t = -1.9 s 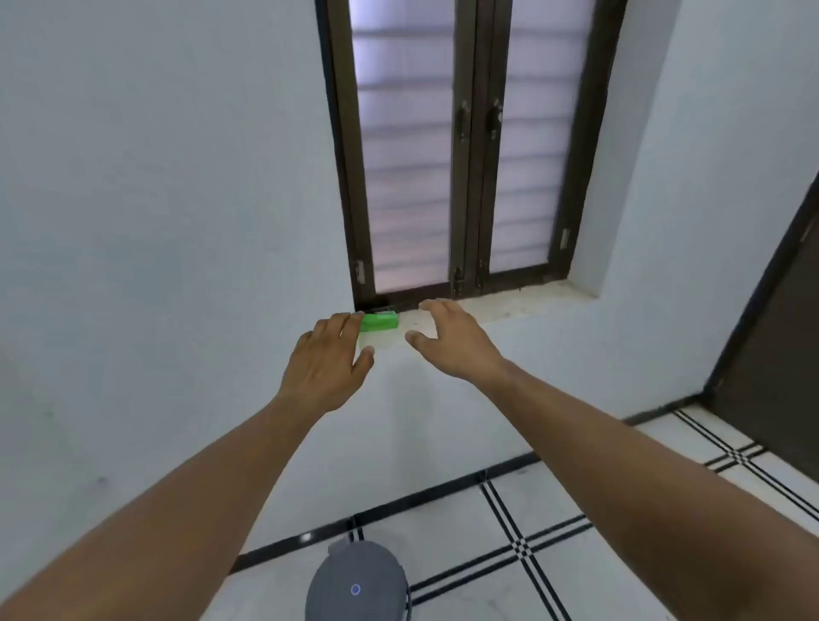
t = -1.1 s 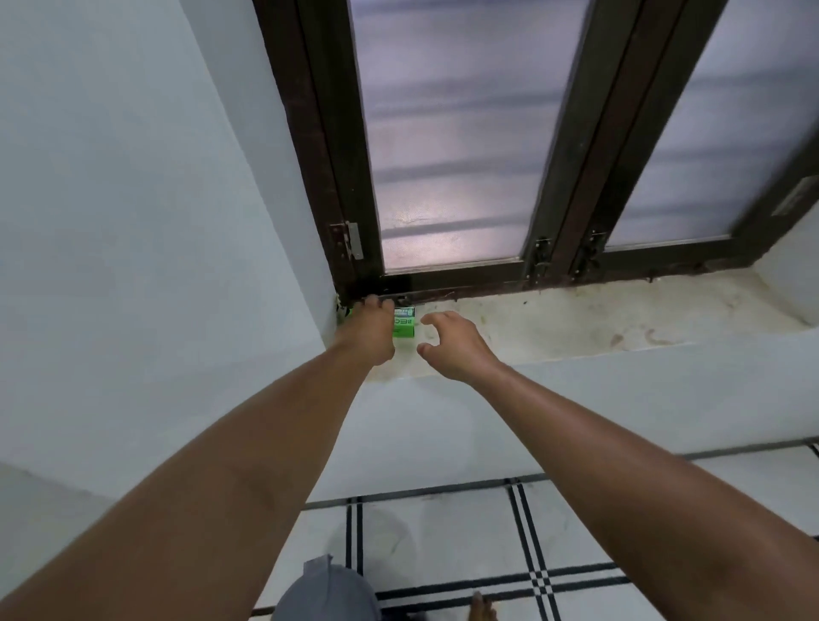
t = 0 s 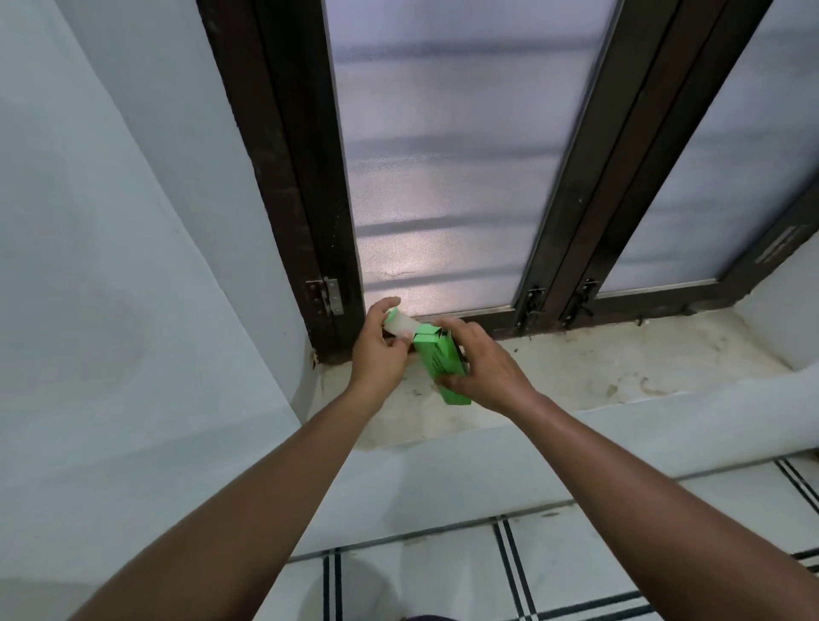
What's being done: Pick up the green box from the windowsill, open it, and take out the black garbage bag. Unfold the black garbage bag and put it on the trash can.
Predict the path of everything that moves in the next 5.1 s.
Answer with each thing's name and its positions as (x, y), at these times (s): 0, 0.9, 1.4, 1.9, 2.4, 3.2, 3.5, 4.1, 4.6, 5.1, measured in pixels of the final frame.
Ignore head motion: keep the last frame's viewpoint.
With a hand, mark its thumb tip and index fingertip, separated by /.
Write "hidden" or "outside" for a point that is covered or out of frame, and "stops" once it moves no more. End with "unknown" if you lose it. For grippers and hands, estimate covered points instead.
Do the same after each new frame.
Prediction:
green cardboard box: (442, 361) (500, 383) (529, 386) (554, 374) (579, 356) (463, 382) (475, 426) stops
roll of black garbage bags: hidden hidden hidden hidden hidden (474, 350) (478, 362) (453, 369) (450, 380) (452, 376)
black garbage bag: hidden hidden hidden hidden hidden hidden hidden (479, 373) (485, 392) (483, 372)
left hand: (406, 333)/(405, 303) (475, 373)/(473, 320) (477, 374)/(485, 330) (476, 363)/(473, 326) (466, 352)/(501, 317) (413, 386)/(426, 354) (457, 356)/(448, 328) (465, 364)/(467, 367) (443, 373)/(457, 374) (455, 361)/(464, 370)
right hand: (440, 383)/(434, 324) (500, 345)/(488, 326) (507, 329)/(527, 353) (503, 330)/(488, 329) (503, 348)/(489, 350) (494, 357)/(494, 346) (485, 355)/(488, 349) (487, 371)/(474, 347) (465, 371)/(471, 353) (501, 372)/(472, 352)

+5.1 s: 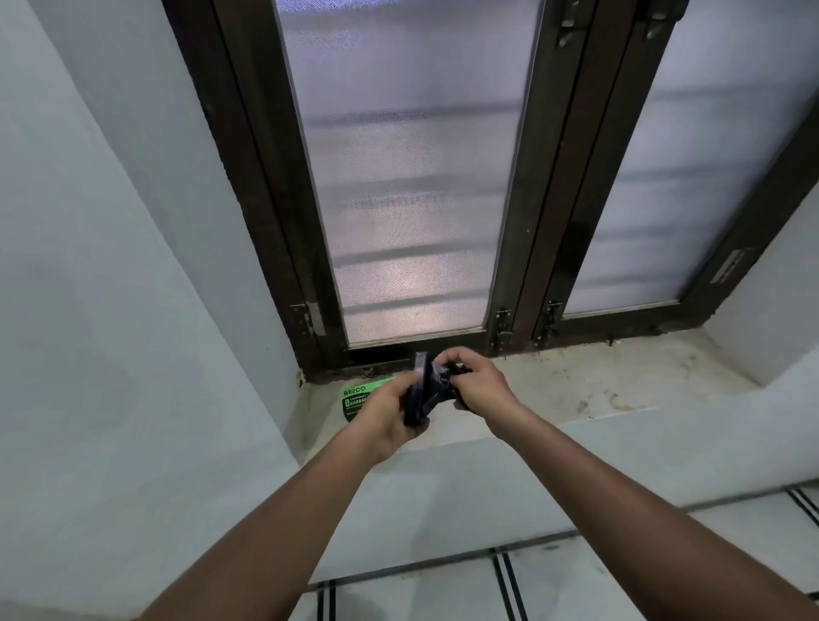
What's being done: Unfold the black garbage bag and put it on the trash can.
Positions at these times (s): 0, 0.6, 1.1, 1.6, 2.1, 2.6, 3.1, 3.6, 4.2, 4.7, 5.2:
roll of black garbage bags: (417, 389) (423, 392) (417, 394) (415, 393) (410, 395) (404, 399) (413, 403) (412, 402) (408, 398) (405, 400) (417, 406)
black garbage bag: (445, 385) (447, 394) (449, 401) (449, 398) (448, 396) (447, 403) (457, 409) (453, 404) (455, 406) (455, 406) (456, 414)
left hand: (420, 375)/(430, 384) (421, 380)/(437, 384) (417, 385)/(429, 386) (408, 375)/(430, 381) (419, 379)/(427, 383) (405, 385)/(424, 385) (418, 373)/(433, 383) (421, 378)/(433, 384) (402, 373)/(422, 381) (404, 380)/(423, 386) (429, 397)/(435, 392)
right hand: (461, 384)/(434, 366) (463, 384)/(433, 376) (463, 383)/(438, 377) (457, 380)/(446, 371) (443, 380)/(460, 381) (445, 382)/(445, 387) (463, 388)/(435, 390) (444, 388)/(448, 376) (454, 386)/(442, 389) (466, 390)/(440, 390) (444, 389)/(454, 387)

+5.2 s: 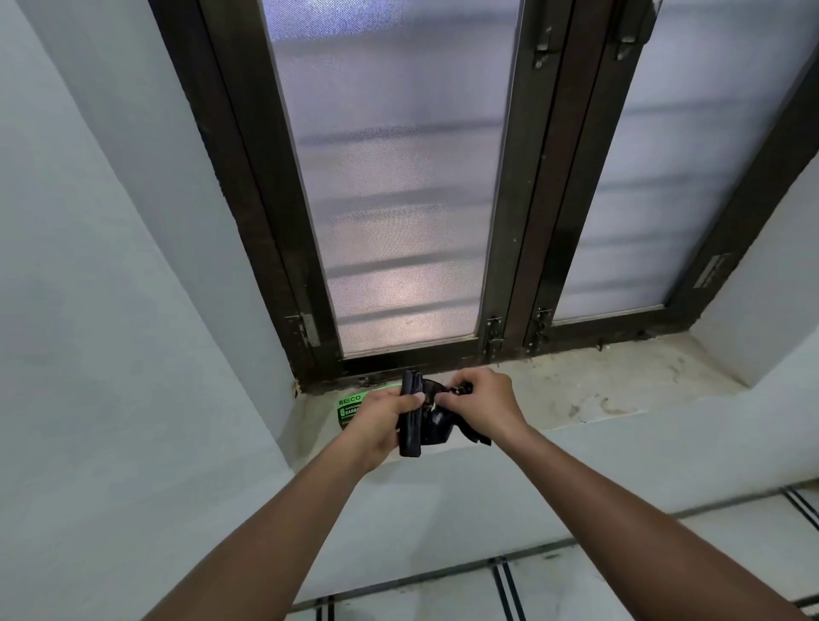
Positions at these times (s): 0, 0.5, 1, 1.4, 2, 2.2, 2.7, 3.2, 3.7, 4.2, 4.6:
roll of black garbage bags: (411, 414) (405, 399) (397, 384) (402, 381) (429, 371) (422, 382) (402, 393) (420, 402) (453, 406) (426, 383) (421, 389)
black garbage bag: (449, 420) (462, 422) (445, 410) (449, 399) (478, 405) (463, 395) (446, 368) (460, 388) (447, 401) stops
left hand: (422, 404)/(428, 399) (409, 386)/(410, 371) (393, 380)/(398, 363) (400, 377)/(407, 356) (424, 381)/(444, 371) (428, 365)/(434, 366) (404, 375)/(410, 378) (429, 397)/(428, 392) (449, 382)/(444, 391) (414, 384)/(411, 373) (406, 384)/(411, 363)
right hand: (436, 396)/(447, 393) (434, 393)/(445, 412) (445, 391)/(436, 389) (446, 382)/(442, 367) (450, 384)/(447, 393) (460, 385)/(441, 367) (479, 357)/(469, 354) (488, 390)/(482, 380) (462, 390)/(452, 392) (426, 401)/(425, 389) (427, 362)/(417, 375)

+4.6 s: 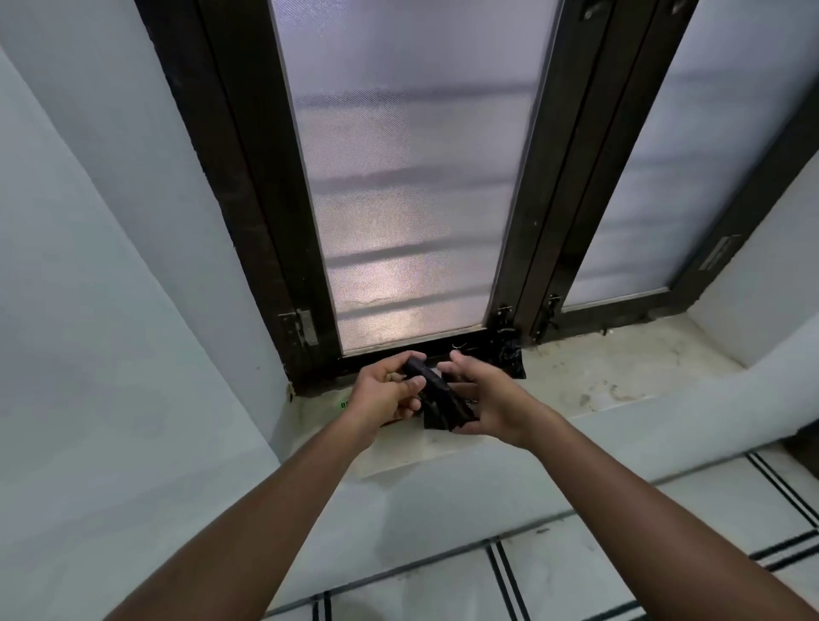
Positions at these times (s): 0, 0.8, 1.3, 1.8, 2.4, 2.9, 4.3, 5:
green cardboard box: (346, 406) (386, 418) (376, 368) (393, 398) (393, 393) (397, 395) (354, 399) (338, 410)
roll of black garbage bags: (438, 389) (437, 373) (429, 346) (418, 340) hidden hidden hidden hidden
black garbage bag: (484, 362) (484, 362) (484, 362) (484, 362) (484, 362) (484, 362) (484, 362) (448, 413)
left hand: (420, 385)/(424, 360) (424, 391)/(415, 374) (389, 374)/(388, 347) (403, 373)/(383, 360) (403, 384)/(389, 366) (397, 386)/(393, 363) (338, 408)/(332, 402) (441, 434)/(412, 396)
right hand: (446, 362)/(432, 374) (448, 382)/(451, 370) (441, 353)/(443, 338) (424, 352)/(416, 335) (415, 365)/(405, 348) (397, 360)/(393, 360) (375, 388)/(383, 373) (438, 426)/(432, 423)

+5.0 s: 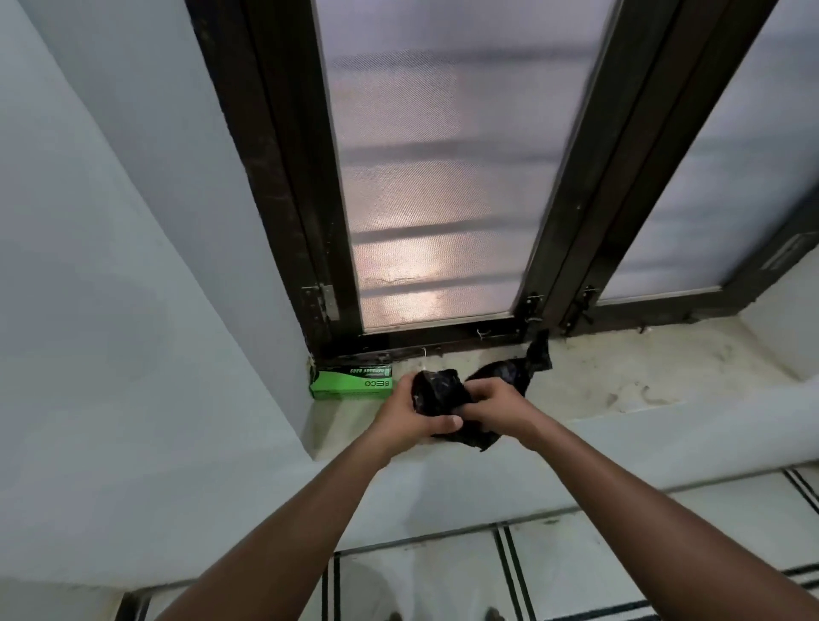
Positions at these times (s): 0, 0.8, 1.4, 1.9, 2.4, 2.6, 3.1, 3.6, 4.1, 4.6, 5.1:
black garbage bag: (467, 399) (547, 593) outside hidden hidden hidden hidden hidden hidden hidden hidden
left hand: (459, 422)/(432, 379) (510, 478)/(508, 477) outside outside unknown
right hand: (455, 412)/(450, 408) (513, 539)/(512, 485) outside outside outside unknown

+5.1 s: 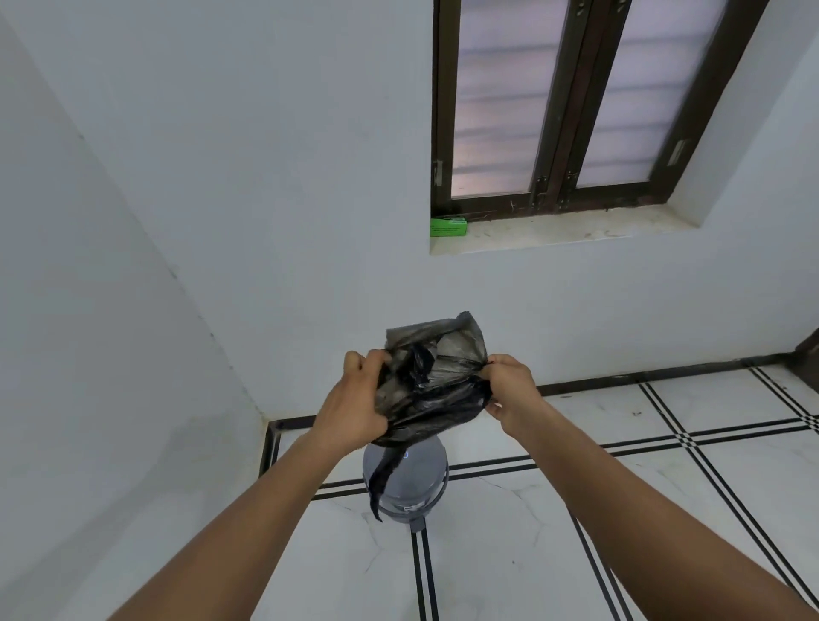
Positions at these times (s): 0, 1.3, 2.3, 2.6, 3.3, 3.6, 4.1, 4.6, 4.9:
black garbage bag: (429, 382) (395, 337) (393, 384) (403, 463) (395, 397) (380, 384) (362, 427) (349, 428) (340, 425)
left hand: (377, 413)/(390, 366) (340, 359)/(329, 309) (343, 409)/(316, 358) (331, 478)/(333, 462) (337, 417)/(329, 367) (329, 368)/(312, 328) (303, 404)/(302, 367) (288, 431)/(295, 378) (275, 443)/(276, 379)
right hand: (485, 381)/(479, 367) (460, 374)/(456, 339) (466, 416)/(464, 387) (488, 500)/(481, 488) (470, 440)/(460, 409) (453, 374)/(448, 354) (435, 410)/(439, 414) (419, 429)/(411, 413) (418, 404)/(416, 401)

